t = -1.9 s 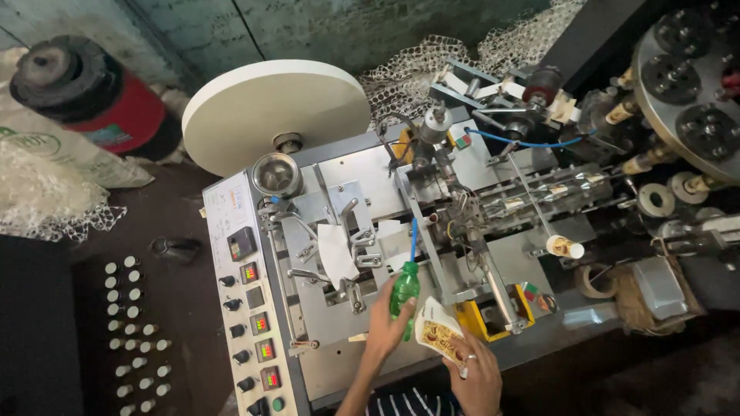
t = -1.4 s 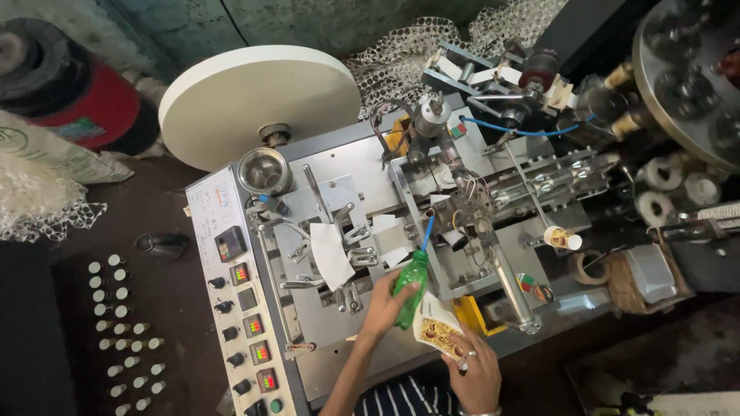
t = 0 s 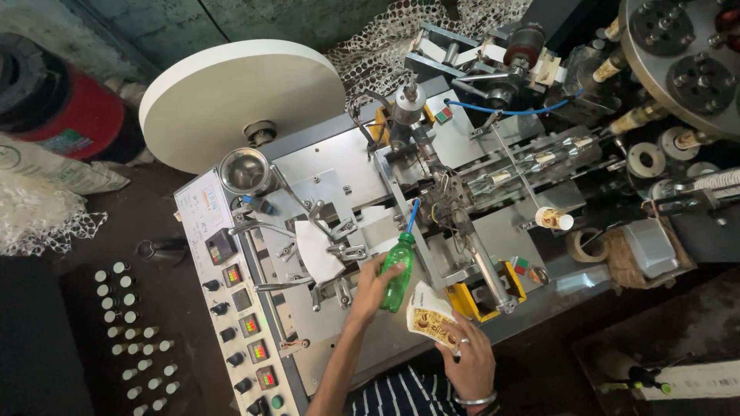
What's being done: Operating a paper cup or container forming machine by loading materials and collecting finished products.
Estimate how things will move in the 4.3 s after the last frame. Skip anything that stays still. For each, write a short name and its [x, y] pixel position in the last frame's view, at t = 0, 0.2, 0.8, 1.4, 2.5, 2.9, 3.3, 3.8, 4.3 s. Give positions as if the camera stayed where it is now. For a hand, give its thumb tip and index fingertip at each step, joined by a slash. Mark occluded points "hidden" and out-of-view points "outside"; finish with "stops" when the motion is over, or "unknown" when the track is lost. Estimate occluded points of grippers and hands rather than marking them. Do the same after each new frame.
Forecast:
green squeeze bottle with blue nozzle: [398, 272] [398, 271] [372, 179] [364, 177] stops
bunch of printed cup blanks: hidden hidden hidden hidden [413, 374] [378, 379] [369, 380] [358, 352] [353, 350]
left hand: [401, 266]/[405, 264] [402, 268]/[405, 259] [387, 185]/[364, 166] [400, 241]/[375, 224] [411, 398]/[384, 340] [388, 395]/[377, 382] [367, 382]/[356, 362] [351, 372]/[329, 346] [352, 376]/[333, 347]
right hand: [438, 346]/[446, 326] [439, 346]/[446, 327] [439, 346]/[446, 326] [441, 344]/[449, 324] [420, 396]/[421, 360] [407, 404]/[401, 369] [390, 394]/[392, 372] [409, 355]/[410, 332] [430, 346]/[440, 324]

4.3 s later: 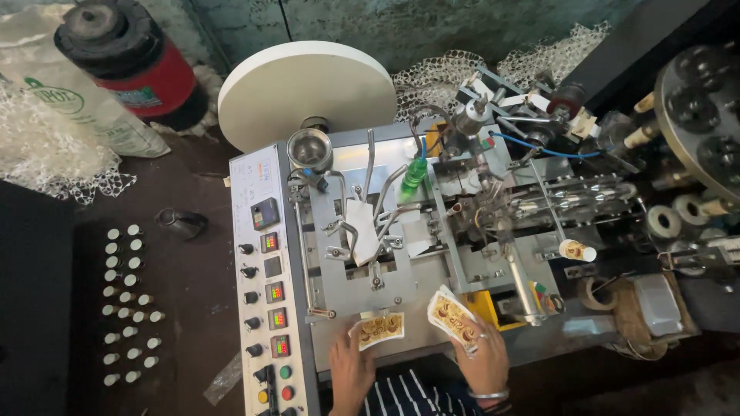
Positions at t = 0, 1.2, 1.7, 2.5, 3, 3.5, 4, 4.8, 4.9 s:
bunch of printed cup blanks: [454, 319] [413, 360] [381, 337] [377, 329] [377, 329] [377, 329] hidden hidden hidden
bunch of printed cup blanks: hidden hidden hidden [461, 326] [431, 351] [409, 364] [379, 333] [383, 322] [383, 322]
left hand: [370, 356]/[358, 322] [417, 357]/[407, 343] [374, 356]/[358, 327] [373, 353]/[350, 324] [431, 362]/[422, 320] [416, 367]/[407, 343] [368, 358]/[353, 325] [393, 349]/[374, 318] [408, 346]/[389, 316]
right hand: [453, 339]/[466, 319] [425, 389]/[418, 356] [397, 345]/[392, 318] [457, 341]/[475, 317] [427, 376]/[431, 344] [421, 399]/[419, 370] [393, 348]/[387, 316] [459, 342]/[474, 319] [461, 343]/[475, 318]

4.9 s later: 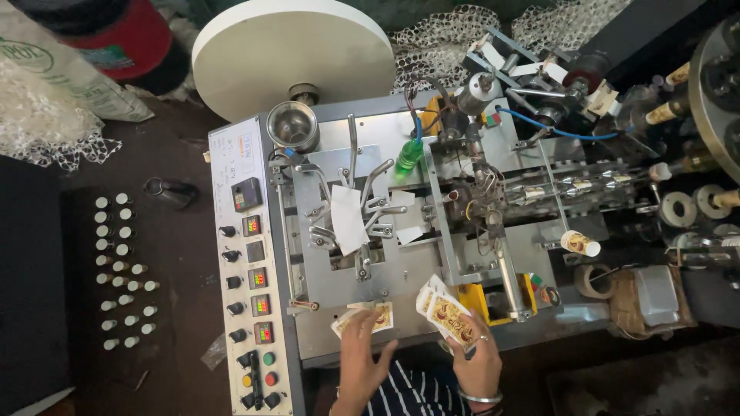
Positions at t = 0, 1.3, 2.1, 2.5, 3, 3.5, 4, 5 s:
bunch of printed cup blanks: [452, 319] [375, 328] [363, 318] [363, 318] [363, 318] [363, 318] [363, 318] hidden
bunch of printed cup blanks: hidden hidden hidden [452, 320] [431, 324] [407, 359] [382, 360] [367, 323]
left hand: [394, 343]/[376, 312] [371, 358]/[352, 320] [352, 347]/[340, 315] [358, 345]/[337, 310] [417, 355]/[398, 302] [411, 364]/[402, 318] [387, 359]/[379, 342] [361, 345]/[338, 309]
right hand: [450, 339]/[467, 314] [394, 350]/[390, 315] [443, 341]/[463, 318] [450, 338]/[467, 313] [433, 354]/[443, 324] [413, 400]/[413, 355] [393, 384]/[395, 360] [439, 330]/[452, 310]

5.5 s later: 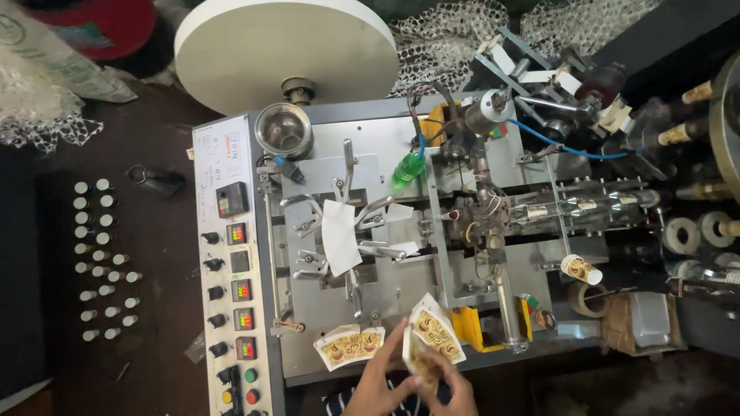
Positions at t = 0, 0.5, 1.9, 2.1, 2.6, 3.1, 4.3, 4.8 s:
bunch of printed cup blanks: [420, 358] [414, 359] [347, 368] [347, 373] stops
bunch of printed cup blanks: hidden hidden hidden hidden hidden [433, 358] outside outside
left hand: [421, 380]/[405, 321] [426, 377]/[419, 327] [344, 373]/[322, 335] [336, 362]/[327, 330] [353, 354]/[318, 329] [342, 360]/[296, 337] outside/[397, 377] outside/[390, 396]
right hand: [418, 382]/[425, 355] [418, 409]/[423, 372] [372, 357]/[376, 321] [366, 362]/[377, 324] [368, 349]/[369, 327] [436, 344]/[455, 324] [408, 415]/[408, 375] outside/[399, 384]

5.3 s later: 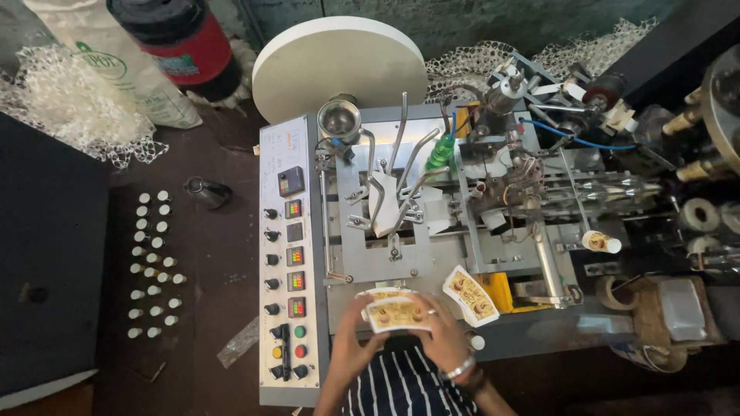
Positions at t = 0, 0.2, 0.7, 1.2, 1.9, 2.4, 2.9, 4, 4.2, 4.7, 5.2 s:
bunch of printed cup blanks: [397, 314] [383, 302] [380, 300] [380, 300] [380, 300] [380, 300] hidden hidden hidden hidden hidden
bunch of printed cup blanks: hidden hidden hidden [463, 291] [425, 334] [412, 336] [380, 302] [381, 299] [381, 299] [381, 299] hidden
bunch of printed cup blanks: hidden hidden hidden hidden hidden hidden hidden [430, 307] [428, 327] [409, 334] [385, 297]
left hand: [385, 336]/[369, 298] [362, 324]/[354, 290] [364, 323]/[349, 286] [378, 323]/[355, 286] [431, 334]/[424, 292] [422, 333]/[416, 314] [369, 321]/[357, 288] [422, 338]/[404, 282] [430, 334]/[424, 289] [416, 335]/[410, 315] [373, 316]/[363, 281]
right hand: [410, 329]/[412, 294] [395, 319]/[404, 278] [430, 313]/[453, 285] [461, 313]/[475, 294] [430, 378]/[432, 337] [419, 359]/[419, 331] [391, 318]/[394, 284] [438, 337]/[439, 310] [430, 350]/[429, 318] [417, 359]/[419, 341] [394, 322]/[410, 284]

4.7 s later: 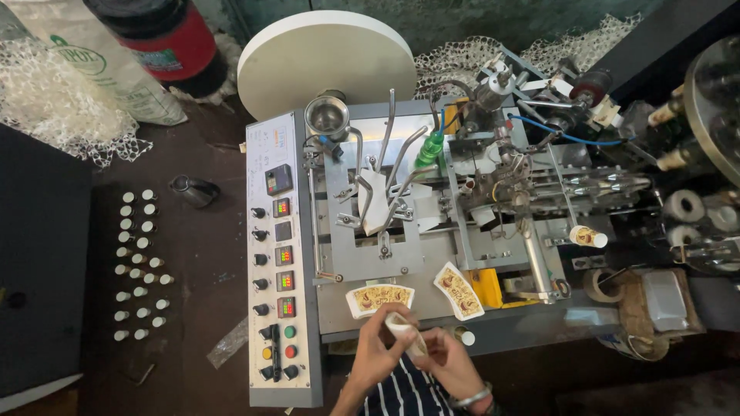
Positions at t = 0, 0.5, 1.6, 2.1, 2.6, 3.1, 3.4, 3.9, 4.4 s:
bunch of printed cup blanks: [405, 334] [380, 298] [372, 298] [372, 298] [372, 298] hidden hidden hidden hidden
bunch of printed cup blanks: hidden hidden [465, 282] [408, 322] [391, 329] [379, 299] stops
bunch of printed cup blanks: hidden hidden hidden hidden hidden hidden hidden [457, 290] [411, 319]
left hand: [414, 335]/[407, 315] [371, 317]/[360, 283] [367, 325]/[354, 278] [414, 334]/[407, 288] [402, 331]/[395, 305] [365, 321]/[355, 285] [370, 319]/[356, 282] [370, 325]/[350, 286] [423, 343]/[406, 283]
right hand: [415, 359]/[417, 340] [392, 323]/[407, 284] [463, 303]/[479, 290] [424, 345]/[420, 319] [410, 355]/[412, 336] [409, 316]/[423, 282] [448, 310]/[463, 290] [455, 307]/[469, 289] [422, 355]/[424, 323]

